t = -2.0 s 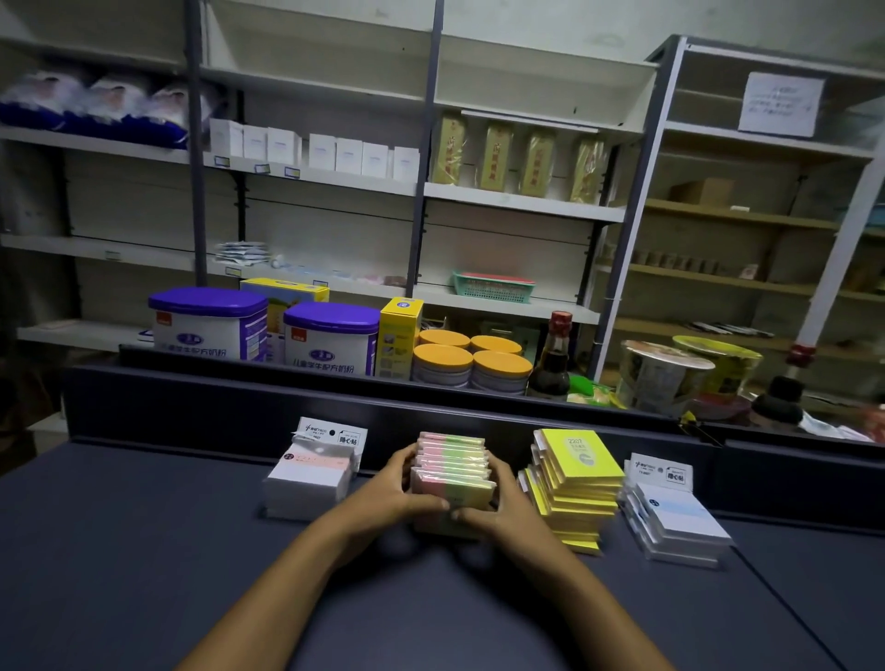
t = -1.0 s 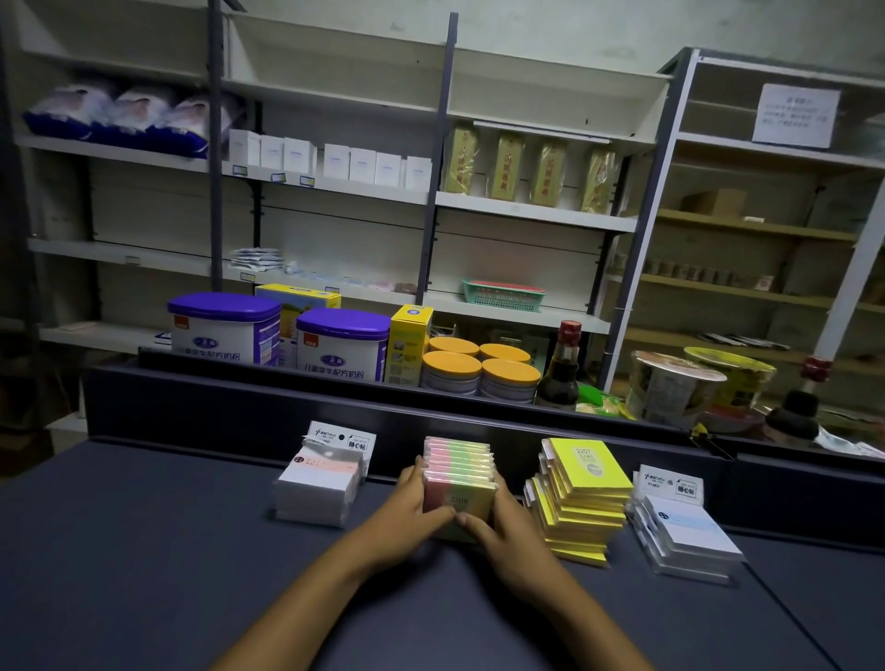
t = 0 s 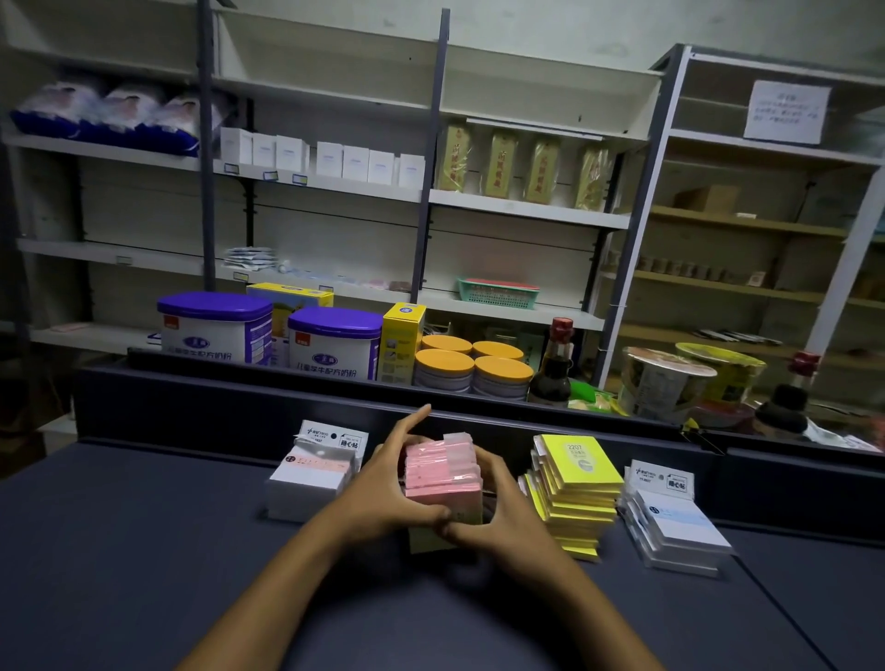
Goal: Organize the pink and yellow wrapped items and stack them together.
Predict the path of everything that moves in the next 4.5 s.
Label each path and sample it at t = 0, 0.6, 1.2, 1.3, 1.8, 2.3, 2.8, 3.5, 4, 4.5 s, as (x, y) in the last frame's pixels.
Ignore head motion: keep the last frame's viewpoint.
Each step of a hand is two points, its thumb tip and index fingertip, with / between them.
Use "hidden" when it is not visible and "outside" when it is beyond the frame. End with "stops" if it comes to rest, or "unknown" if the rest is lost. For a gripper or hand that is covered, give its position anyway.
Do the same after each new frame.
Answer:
left hand: (449, 515)/(432, 404) (457, 517)/(413, 435) (428, 476)/(426, 442) (430, 473)/(426, 441) (428, 470)/(428, 442) (450, 513)/(441, 439) (445, 520)/(430, 451) (439, 515)/(427, 454) (427, 544)/(424, 482) (447, 474)/(422, 512)
right hand: (437, 531)/(460, 449) (443, 528)/(451, 451) (438, 526)/(453, 451) (437, 526)/(452, 447) (434, 530)/(450, 439) (441, 525)/(484, 434) (441, 530)/(464, 456) (458, 519)/(477, 448) (447, 539)/(459, 470) (463, 473)/(460, 491)

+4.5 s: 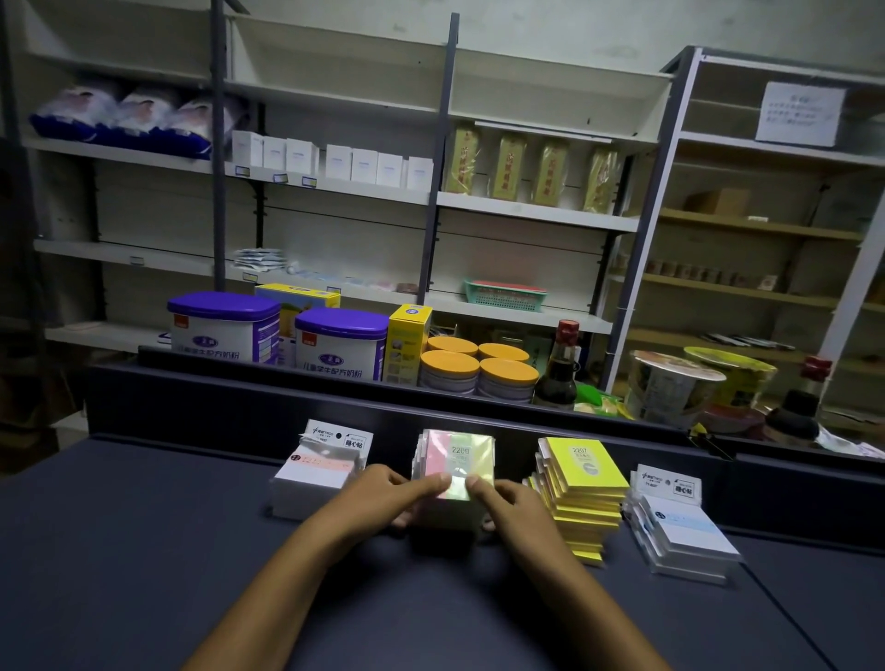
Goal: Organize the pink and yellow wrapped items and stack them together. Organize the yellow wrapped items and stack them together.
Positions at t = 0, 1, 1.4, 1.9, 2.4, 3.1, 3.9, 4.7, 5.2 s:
stack of pink, green and yellow sticky note packs: (454, 476) (444, 487) (439, 482) (469, 489) stops
left hand: (451, 476)/(426, 513) (419, 542)/(404, 513) (410, 535)/(403, 516) (517, 434)/(508, 437) (576, 471)/(531, 507) (568, 544)/(541, 466) (572, 528)/(552, 463) (564, 524)/(555, 470) (552, 537)/(541, 477)
right hand: (467, 475)/(464, 493) (458, 545)/(463, 504) (456, 534)/(457, 492) (571, 460)/(576, 437) (605, 469)/(600, 496) (603, 541)/(586, 472) (576, 539)/(578, 463) (577, 534)/(580, 464) (572, 543)/(575, 476)

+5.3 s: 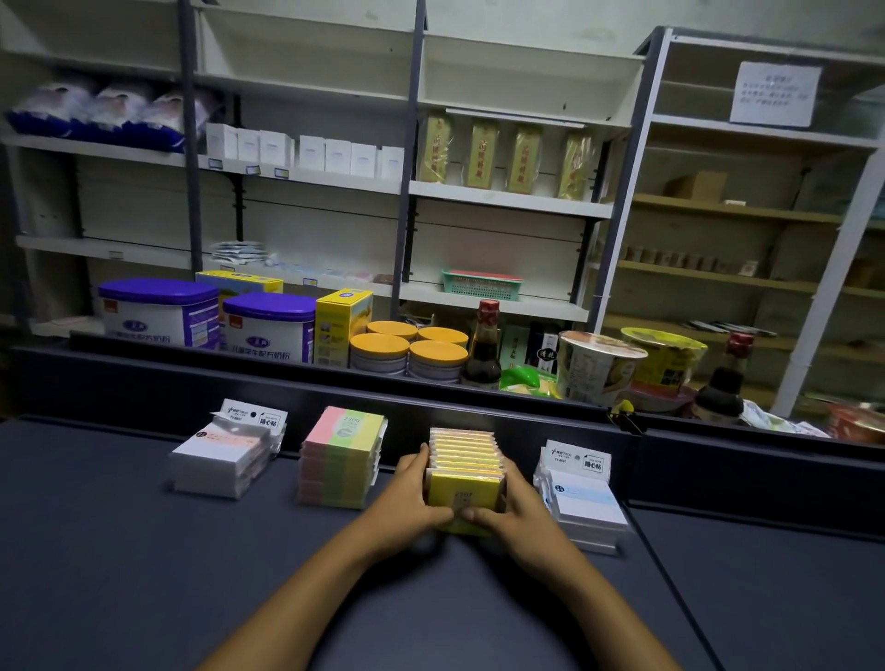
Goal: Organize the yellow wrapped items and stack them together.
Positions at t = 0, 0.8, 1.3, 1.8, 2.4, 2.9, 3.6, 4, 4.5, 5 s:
left hand: (448, 514)/(432, 445) (469, 512)/(441, 418) (467, 505)/(428, 431) (464, 510)/(437, 430) (467, 508)/(442, 430) (469, 503)/(441, 428) (463, 502)/(441, 440) (457, 524)/(450, 467) (463, 503)/(460, 472) (458, 447)/(432, 498)
right hand: (466, 519)/(474, 451) (458, 533)/(476, 473) (447, 523)/(461, 455) (459, 519)/(462, 452) (459, 517)/(464, 451) (462, 516)/(472, 455) (474, 512)/(498, 429) (463, 527)/(489, 438) (471, 504)/(479, 464) (477, 452)/(474, 501)

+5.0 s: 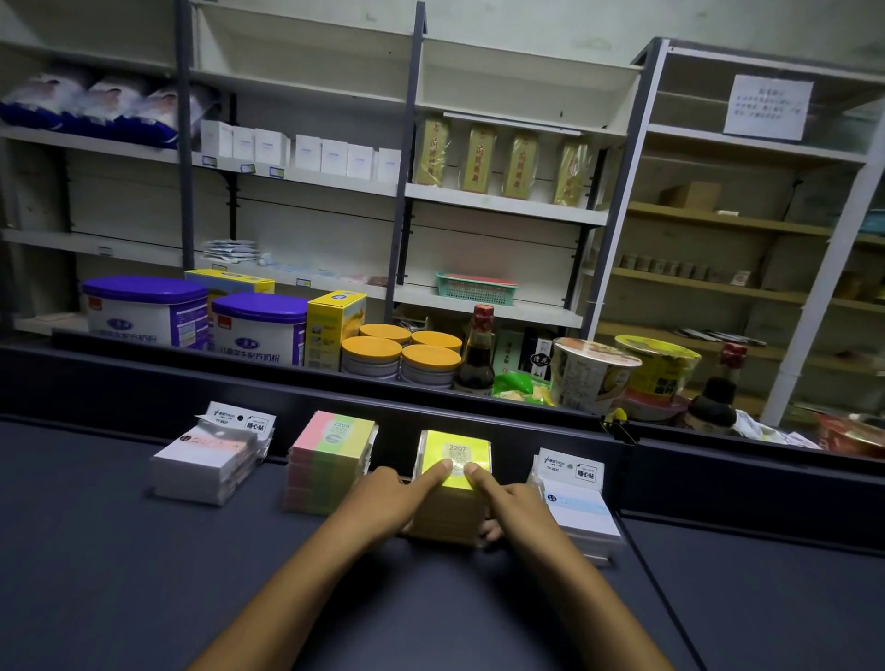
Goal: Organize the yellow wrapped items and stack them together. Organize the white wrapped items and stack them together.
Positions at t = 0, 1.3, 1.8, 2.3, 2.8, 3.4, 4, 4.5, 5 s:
stack of white note packs with blue stripe: (575, 506) (579, 510) (577, 486) (579, 495) (581, 488) (591, 497) (608, 494) (595, 512) (592, 509)
left hand: (449, 456)/(422, 507) (565, 495)/(537, 494) (565, 511)/(532, 460) (558, 524)/(550, 468) (553, 511)/(551, 461) (567, 525)/(556, 466) (584, 504)/(565, 455) (570, 520)/(557, 471) (562, 515)/(553, 478)
right hand: (468, 461)/(465, 511) (602, 504)/(604, 515) (597, 509)/(597, 474) (596, 526)/(588, 477) (598, 516)/(590, 470) (595, 527)/(597, 483) (622, 515)/(626, 468) (608, 533)/(601, 479) (606, 531)/(601, 473)

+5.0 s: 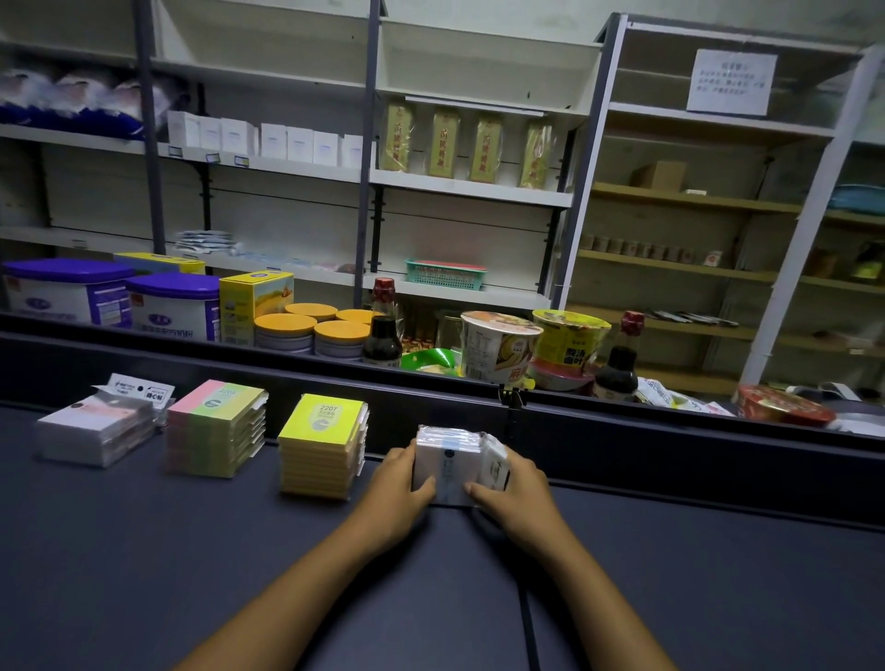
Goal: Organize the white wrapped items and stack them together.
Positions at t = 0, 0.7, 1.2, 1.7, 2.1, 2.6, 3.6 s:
stack of white note packs with blue stripe: (458, 466) (460, 468) (454, 413) (449, 449) (449, 452) (447, 451) (444, 467)
left hand: (431, 473)/(431, 440) (435, 475)/(436, 444) (432, 438)/(424, 414) (437, 474)/(426, 430) (428, 467)/(431, 444) (422, 469)/(428, 446) (434, 457)/(420, 488)
right hand: (468, 486)/(474, 432) (467, 485)/(467, 441) (473, 447)/(477, 428) (464, 481)/(472, 445) (463, 482)/(461, 451) (466, 479)/(457, 447) (463, 470)/(463, 497)

